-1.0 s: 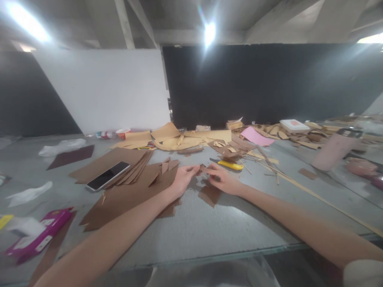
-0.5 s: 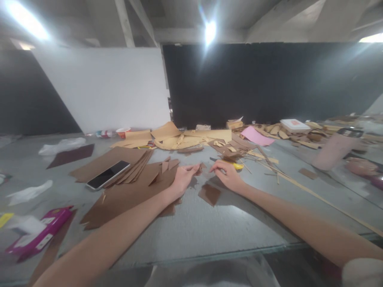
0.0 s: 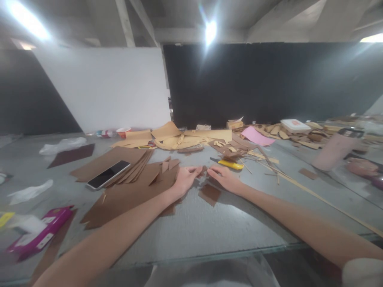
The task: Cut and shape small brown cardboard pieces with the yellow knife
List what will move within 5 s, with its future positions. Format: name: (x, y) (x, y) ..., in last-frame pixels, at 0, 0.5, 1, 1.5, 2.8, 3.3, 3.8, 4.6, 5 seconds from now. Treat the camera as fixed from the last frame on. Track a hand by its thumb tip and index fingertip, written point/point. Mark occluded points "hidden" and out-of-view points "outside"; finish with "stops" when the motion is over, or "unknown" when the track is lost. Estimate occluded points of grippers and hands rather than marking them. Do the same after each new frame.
left hand: (204, 167)/(203, 174) (207, 170)/(206, 177) (208, 172)/(204, 182) (208, 173)/(206, 182) (202, 167)/(199, 172) (202, 168)/(199, 173) unknown

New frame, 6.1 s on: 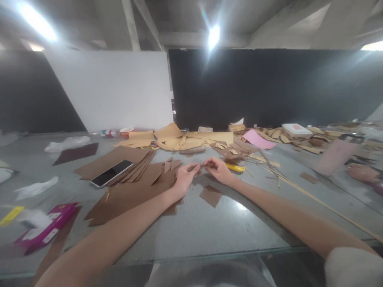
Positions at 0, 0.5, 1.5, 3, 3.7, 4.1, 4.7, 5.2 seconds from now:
small brown cardboard piece: (201, 167) (197, 168) (186, 168) hidden hidden hidden hidden hidden
curved brown cardboard strip: (194, 151) (194, 151) (193, 151) (202, 174) (205, 172) stops
left hand: (201, 166)/(200, 165) (201, 168)/(198, 165) (190, 171)/(188, 163) (204, 177)/(205, 175) (207, 176)/(211, 171) (207, 176)/(210, 172) (205, 174)/(211, 171) (203, 175)/(211, 169)
right hand: (206, 166)/(205, 166) (208, 167)/(205, 164) (200, 158)/(200, 159) (214, 167)/(216, 171) stops

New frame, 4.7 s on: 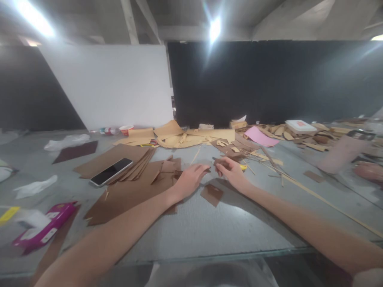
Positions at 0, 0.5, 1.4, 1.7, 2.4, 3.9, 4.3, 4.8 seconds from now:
right hand: (216, 165)/(217, 166) (216, 165)/(216, 167) (215, 171)/(213, 167) (216, 170)/(213, 169) (216, 170)/(214, 170) (215, 171)/(217, 171) (214, 173)/(215, 174) (215, 173)/(215, 175)

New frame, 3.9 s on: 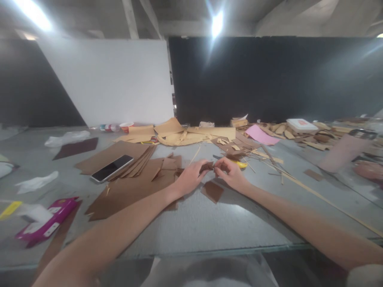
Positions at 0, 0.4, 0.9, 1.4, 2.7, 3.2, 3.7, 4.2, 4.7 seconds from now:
right hand: (215, 169)/(217, 169) (215, 171)/(216, 171) (215, 170)/(215, 172) (220, 166)/(217, 166) (211, 174)/(211, 163) (215, 165)/(214, 165) (216, 165)/(216, 158) (216, 170)/(208, 163) (213, 168)/(215, 167)

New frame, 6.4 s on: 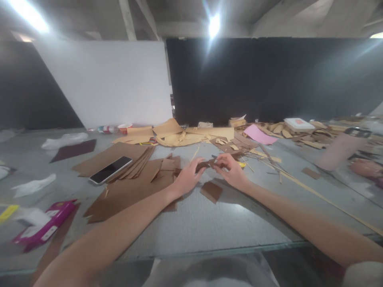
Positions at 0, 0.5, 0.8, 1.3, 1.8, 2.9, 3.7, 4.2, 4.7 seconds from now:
left hand: (205, 168)/(205, 161) (206, 169)/(208, 162) (207, 170)/(208, 162) (207, 170)/(209, 162) (206, 170)/(210, 165) (207, 171)/(209, 169) (206, 170)/(208, 165) stops
right hand: (214, 167)/(218, 161) (215, 170)/(212, 160) (216, 170)/(213, 162) (216, 166)/(214, 161) (215, 164)/(217, 166) (212, 168)/(212, 171) stops

